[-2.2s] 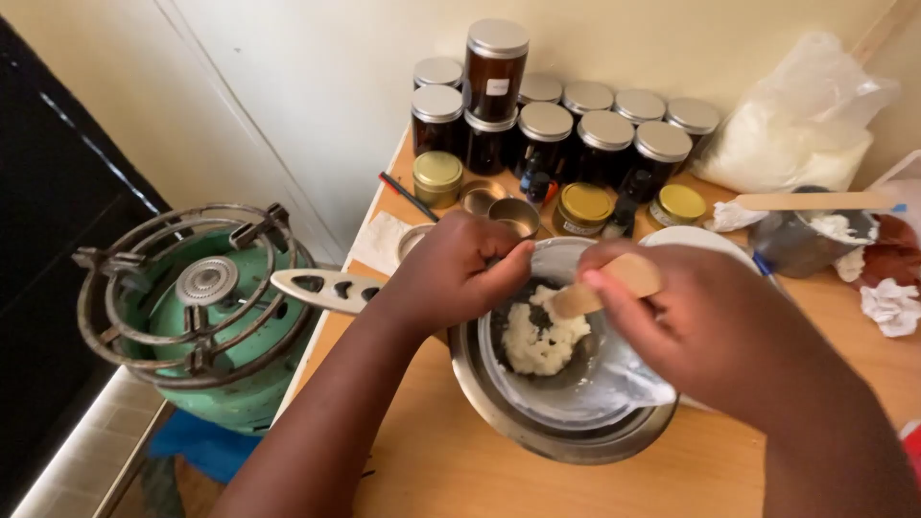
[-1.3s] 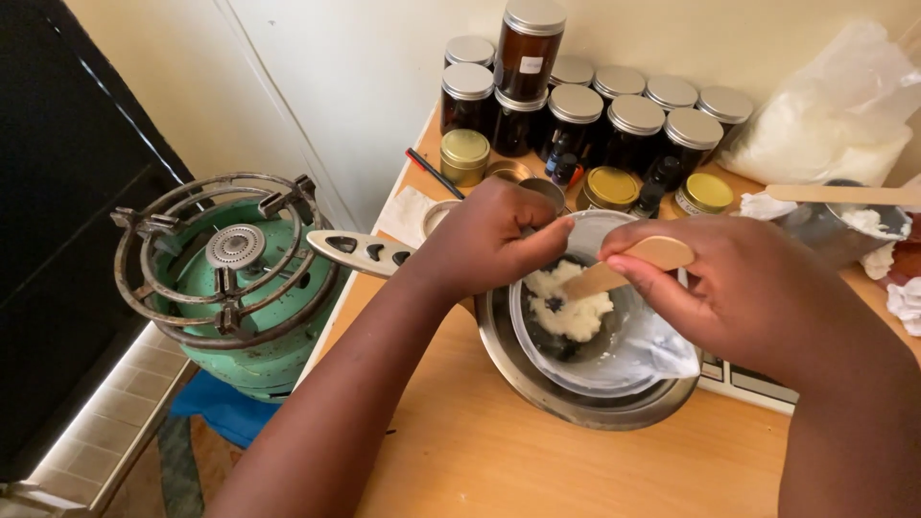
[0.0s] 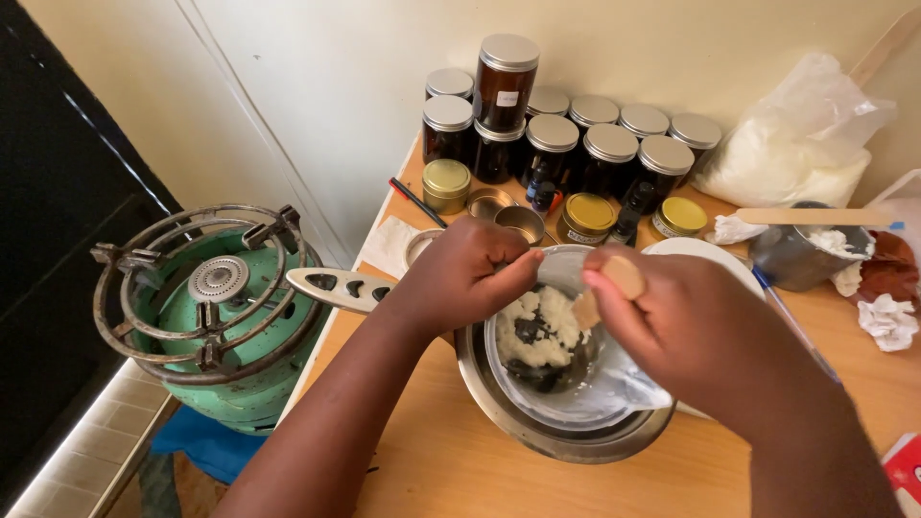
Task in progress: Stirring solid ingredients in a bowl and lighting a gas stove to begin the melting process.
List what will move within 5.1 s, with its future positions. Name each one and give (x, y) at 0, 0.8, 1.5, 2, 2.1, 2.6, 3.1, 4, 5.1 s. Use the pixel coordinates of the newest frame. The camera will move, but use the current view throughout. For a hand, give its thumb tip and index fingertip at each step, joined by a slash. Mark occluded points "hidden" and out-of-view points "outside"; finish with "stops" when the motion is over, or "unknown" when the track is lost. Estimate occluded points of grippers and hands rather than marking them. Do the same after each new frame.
wooden stirring stick: (604, 292) (601, 308) (617, 290) (604, 314) (601, 297) (584, 335) (565, 311) (583, 338) (586, 295)
right hand: (600, 284)/(603, 308) (589, 309)/(570, 305) (612, 277)/(605, 295) (596, 306)/(588, 316) (591, 299)/(580, 297) (570, 325)/(571, 356) (551, 298)/(546, 329) (567, 323)/(591, 369) (574, 285)/(575, 319)

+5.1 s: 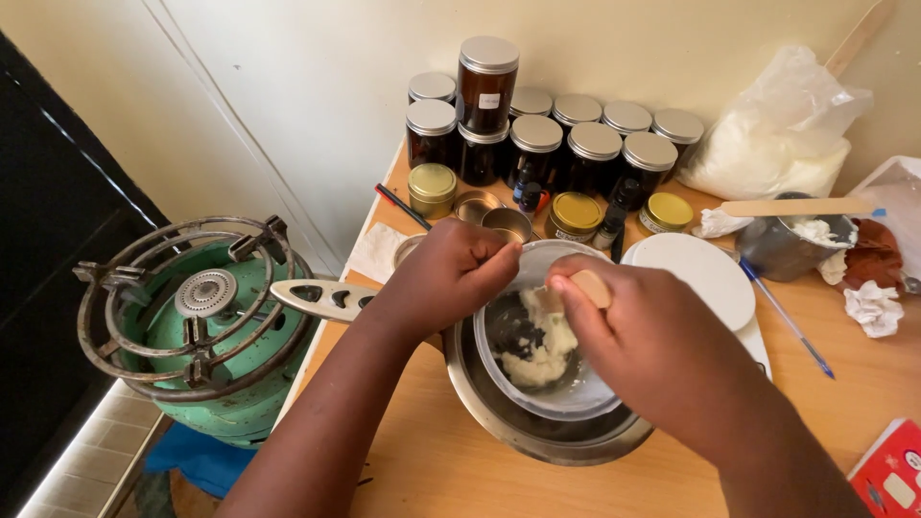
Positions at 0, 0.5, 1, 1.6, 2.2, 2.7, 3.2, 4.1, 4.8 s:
wooden stirring stick: (573, 294) (571, 285) (622, 309) (570, 328) (554, 294) (561, 314) (580, 281) (548, 282) (555, 293)
right hand: (560, 285)/(563, 319) (559, 267)/(555, 296) (615, 279)/(608, 323) (561, 304)/(559, 342) (547, 278)/(535, 307) (554, 293)/(542, 324) (563, 273)/(564, 293) (549, 262)/(534, 277) (539, 274)/(536, 315)

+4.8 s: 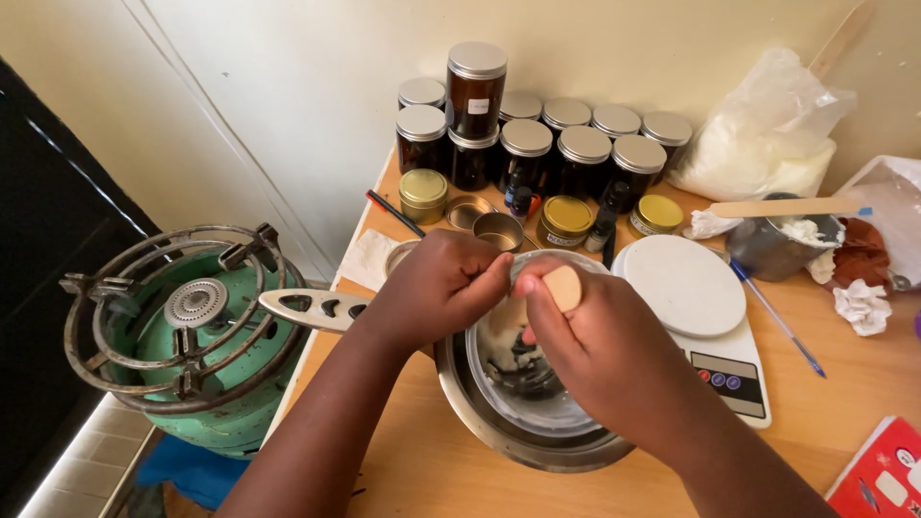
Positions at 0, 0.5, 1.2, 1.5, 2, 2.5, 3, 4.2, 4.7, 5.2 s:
wooden stirring stick: (544, 299) (611, 286) (621, 286) (563, 293) (559, 298) (605, 285) (556, 320) (587, 292) (605, 299) (583, 314)
right hand: (527, 281)/(526, 321) (616, 261)/(595, 288) (618, 258)/(598, 285) (555, 273)/(548, 308) (559, 276)/(538, 301) (596, 255)/(600, 302) (552, 295)/(566, 349) (584, 272)/(579, 300) (593, 279)/(590, 313) (572, 291)/(575, 325)

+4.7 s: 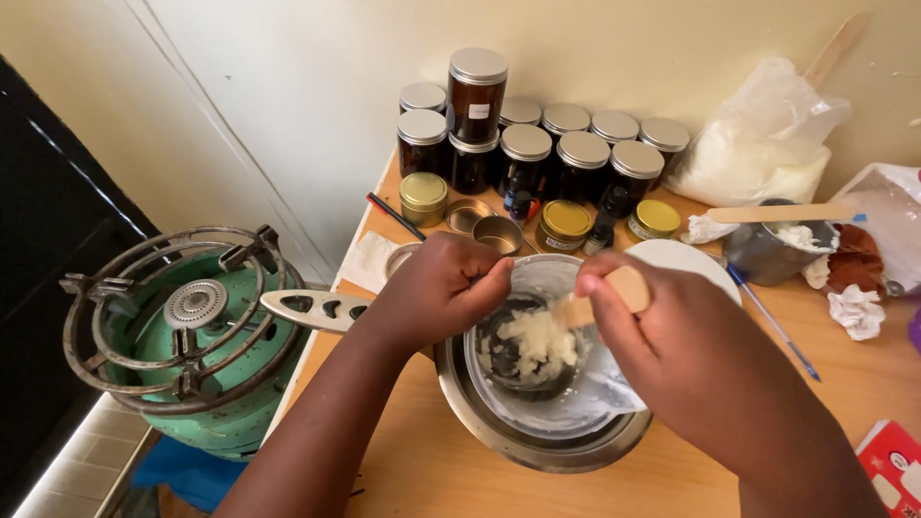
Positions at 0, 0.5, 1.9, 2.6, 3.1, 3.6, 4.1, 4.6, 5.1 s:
wooden stirring stick: (602, 301) (580, 315) (586, 289) (571, 292) (594, 299) (570, 303) (577, 301) (591, 293) (585, 328)
right hand: (590, 281)/(587, 315) (569, 293)/(573, 327) (579, 268)/(577, 294) (558, 286)/(560, 314) (587, 271)/(588, 304) (563, 278)/(559, 314) (571, 278)/(559, 311) (573, 274)/(567, 320) (580, 298)/(568, 335)

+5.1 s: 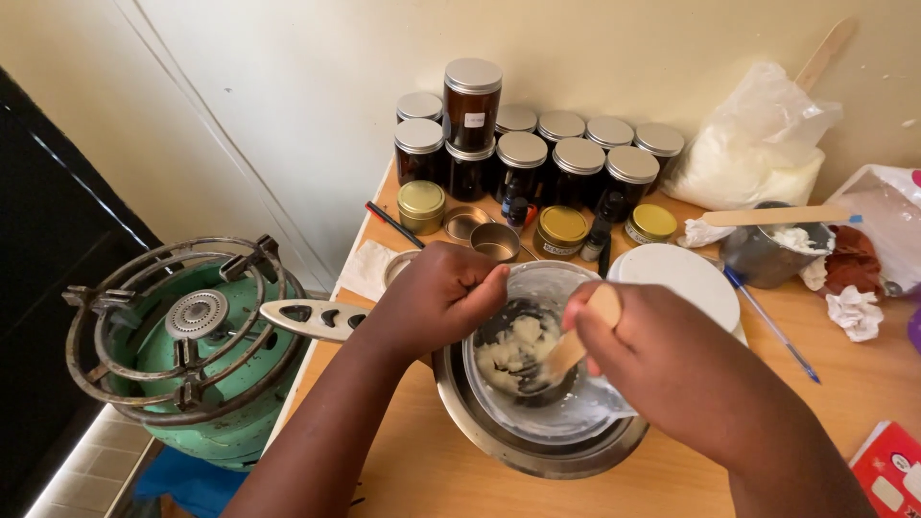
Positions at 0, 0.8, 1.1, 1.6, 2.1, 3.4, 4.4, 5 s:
wooden stirring stick: (581, 334) (555, 316) (585, 318) (585, 312) (559, 324) (529, 320) (600, 325) (536, 331)
right hand: (576, 304)/(565, 341) (529, 303)/(538, 343) (571, 301)/(570, 330) (565, 301)/(566, 337) (540, 307)/(529, 348) (519, 303)/(503, 321) (579, 315)/(577, 344) (533, 319)/(520, 341)

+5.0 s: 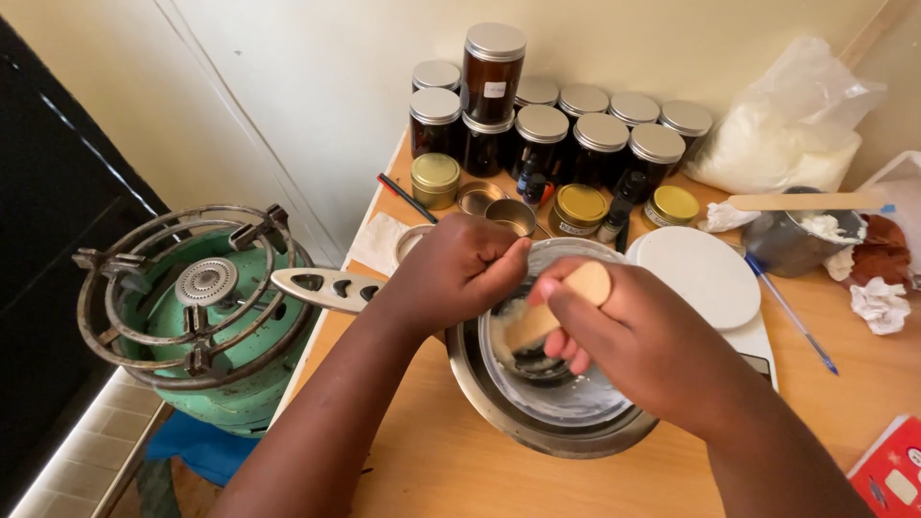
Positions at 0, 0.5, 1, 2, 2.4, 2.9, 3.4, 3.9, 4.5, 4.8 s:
wooden stirring stick: (555, 307) (568, 285) (583, 284) (580, 339) (561, 302) (573, 308) (581, 298) (566, 297) (562, 334) (559, 298)
right hand: (553, 293)/(538, 316) (565, 265)/(547, 288) (559, 276)/(566, 317) (552, 337)/(530, 357) (541, 291)/(530, 321) (548, 301)/(529, 299) (553, 292)/(576, 334) (543, 288)/(543, 326) (542, 329)/(549, 357) (558, 307)/(539, 285)

